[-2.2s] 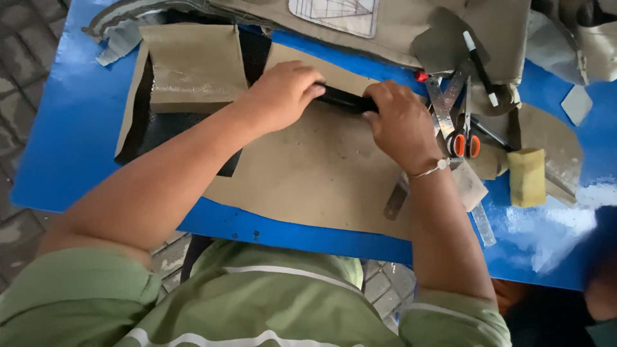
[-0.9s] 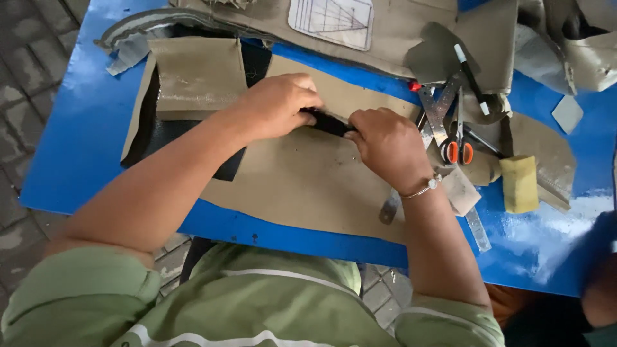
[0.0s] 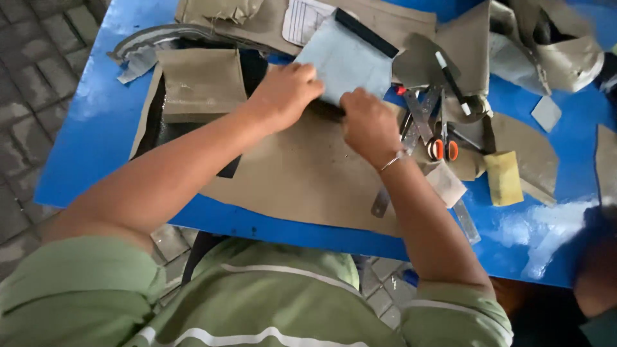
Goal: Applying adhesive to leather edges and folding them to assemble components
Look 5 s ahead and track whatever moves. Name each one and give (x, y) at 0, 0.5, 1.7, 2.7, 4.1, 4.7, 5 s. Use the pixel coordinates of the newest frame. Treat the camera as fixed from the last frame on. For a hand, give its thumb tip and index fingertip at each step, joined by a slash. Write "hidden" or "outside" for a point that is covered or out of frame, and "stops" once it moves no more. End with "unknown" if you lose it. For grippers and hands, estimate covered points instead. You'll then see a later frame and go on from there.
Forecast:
black leather piece with grey backing: (345, 64) (335, 87) (334, 89) (329, 93) (328, 87) (330, 97) (332, 100)
small white glue tube: hidden hidden hidden (346, 119) (330, 119) (364, 123) (370, 126)
left hand: (313, 91)/(311, 90) (306, 139)/(303, 131) (286, 122)/(287, 127) (281, 119)/(295, 113) (275, 130)/(294, 121) (274, 129)/(294, 127) (275, 128)/(295, 129)
right hand: (351, 115)/(350, 109) (343, 147)/(346, 135) (354, 132)/(344, 121) (347, 111)/(351, 88) (326, 115)/(326, 116) (359, 120)/(366, 127) (367, 124)/(376, 131)

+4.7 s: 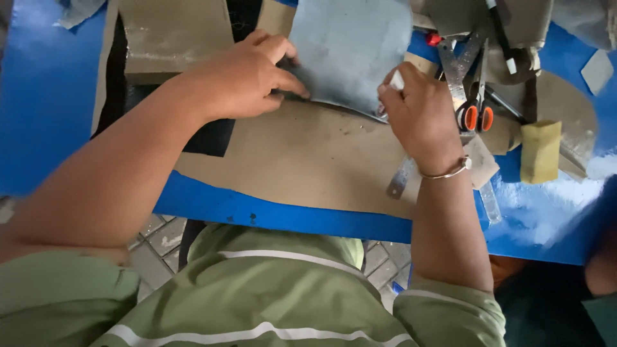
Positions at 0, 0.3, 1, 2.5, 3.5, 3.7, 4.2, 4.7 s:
black leather piece with grey backing: (349, 53) (351, 58) (348, 51) (348, 54) (351, 43) stops
small white glue tube: (391, 91) (397, 94) (358, 90) (399, 90) (377, 95) (375, 96) (368, 102) hidden
left hand: (276, 97)/(301, 94) (277, 95)/(302, 95) (276, 97)/(299, 94) (277, 100)/(301, 83) (300, 84)/(309, 83) (287, 80)/(311, 86) (309, 95)/(303, 101) (285, 86)/(299, 95)
right hand: (385, 86)/(393, 95) (394, 90)/(405, 100) (352, 86)/(352, 88) (393, 90)/(402, 99) (369, 105)/(371, 95) (371, 104)/(367, 96) (368, 108)/(365, 100) (368, 109)/(375, 109)

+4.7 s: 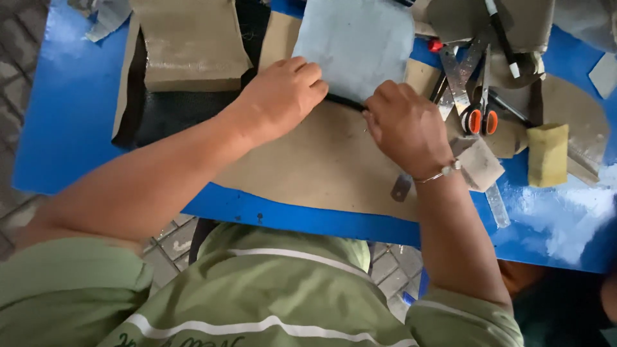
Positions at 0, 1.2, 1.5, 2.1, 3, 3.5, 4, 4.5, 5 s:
black leather piece with grey backing: (355, 48) (358, 49) (358, 53) (354, 41) (355, 38) (360, 43) (363, 38) (351, 35) (361, 26)
small white glue tube: hidden (370, 110) (372, 103) (375, 86) (371, 74) (384, 90) (380, 68) (376, 39) (336, 41)
left hand: (291, 90)/(304, 99) (294, 84)/(304, 93) (309, 82)/(318, 83) (341, 143)/(343, 93) (306, 102)/(320, 94) (315, 93)/(313, 97) (320, 75)/(313, 79) (341, 118)/(347, 80) (341, 135)/(340, 87)
right hand: (371, 112)/(377, 112) (374, 110)/(373, 108) (384, 106)/(374, 108) (377, 90)/(373, 83) (363, 63)/(362, 71) (386, 88)/(391, 88) (385, 97)/(382, 97) (364, 43)/(364, 38) (324, 34)/(324, 45)

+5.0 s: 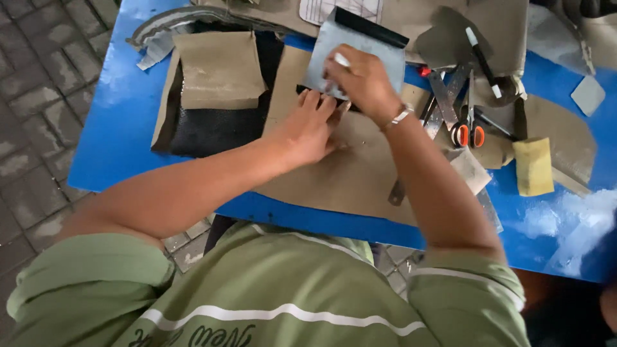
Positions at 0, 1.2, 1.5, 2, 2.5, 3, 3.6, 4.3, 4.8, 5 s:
black leather piece with grey backing: (359, 56) (364, 58) (356, 63) (360, 62) (359, 71) (360, 78) (353, 77) (351, 77) (365, 70) (344, 75)
small white glue tube: (337, 67) (322, 67) (392, 91) (386, 109) (379, 125) (379, 122) (385, 85) (396, 95) (317, 71) (362, 83)
left hand: (343, 146)/(342, 106) (334, 147)/(330, 118) (341, 144)/(347, 109) (329, 106)/(324, 101) (326, 107)/(320, 109) (312, 103)/(325, 106) (348, 143)/(353, 106) (350, 153)/(348, 112) (341, 156)/(339, 117) (343, 153)/(347, 112)
right hand: (327, 63)/(328, 71) (314, 68)/(317, 66) (377, 91)/(381, 88) (385, 113)/(385, 101) (380, 127)/(379, 119) (384, 122)/(379, 118) (373, 82)/(368, 81) (379, 87)/(383, 91) (307, 67)/(309, 63) (344, 82)/(350, 80)

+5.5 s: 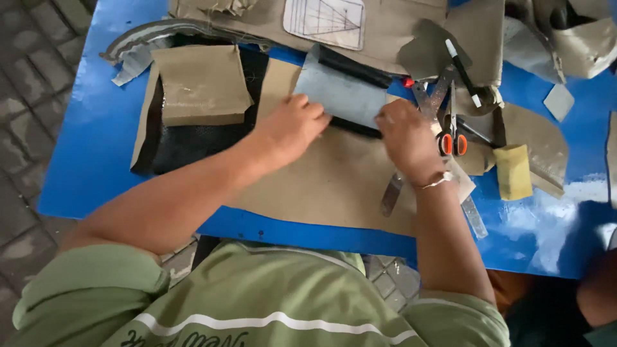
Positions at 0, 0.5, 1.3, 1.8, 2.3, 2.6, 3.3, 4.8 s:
black leather piece with grey backing: (343, 91) (342, 98) (341, 96) (333, 96) (345, 94) (336, 97) (329, 93) (341, 100)
small white glue tube: hidden hidden (361, 132) (355, 95) (297, 86) (377, 110) (327, 89) (361, 132)
left hand: (319, 137)/(321, 123) (308, 121)/(317, 127) (331, 139)/(328, 136) (331, 154)/(331, 131) (330, 171)/(330, 135) (336, 178)/(331, 133) (334, 176)/(331, 135) (322, 125)/(320, 124)
right hand: (376, 116)/(379, 114) (356, 138)/(360, 132) (361, 131)/(362, 129) (343, 96)/(343, 99) (292, 78)/(291, 92) (364, 106)/(361, 106) (317, 93)/(314, 91) (361, 133)/(363, 129)

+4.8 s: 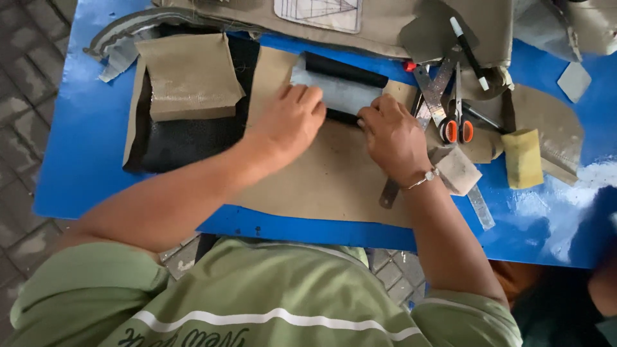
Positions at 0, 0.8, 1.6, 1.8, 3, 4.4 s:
black leather piece with grey backing: (339, 89) (321, 89) (334, 88) (330, 86) (341, 94) (333, 94)
small white glue tube: (361, 122) (332, 77) (381, 99) (316, 79) hidden (298, 70)
left hand: (319, 115)/(317, 115) (323, 162)/(328, 125) (333, 163)/(329, 125) (324, 163)/(323, 131) (307, 120)/(321, 119) (328, 145)/(327, 128)
right hand: (361, 123)/(363, 119) (318, 78)/(322, 79) (367, 97)/(368, 92) (304, 81)/(305, 72) (360, 130)/(363, 119) (284, 66)/(287, 65)

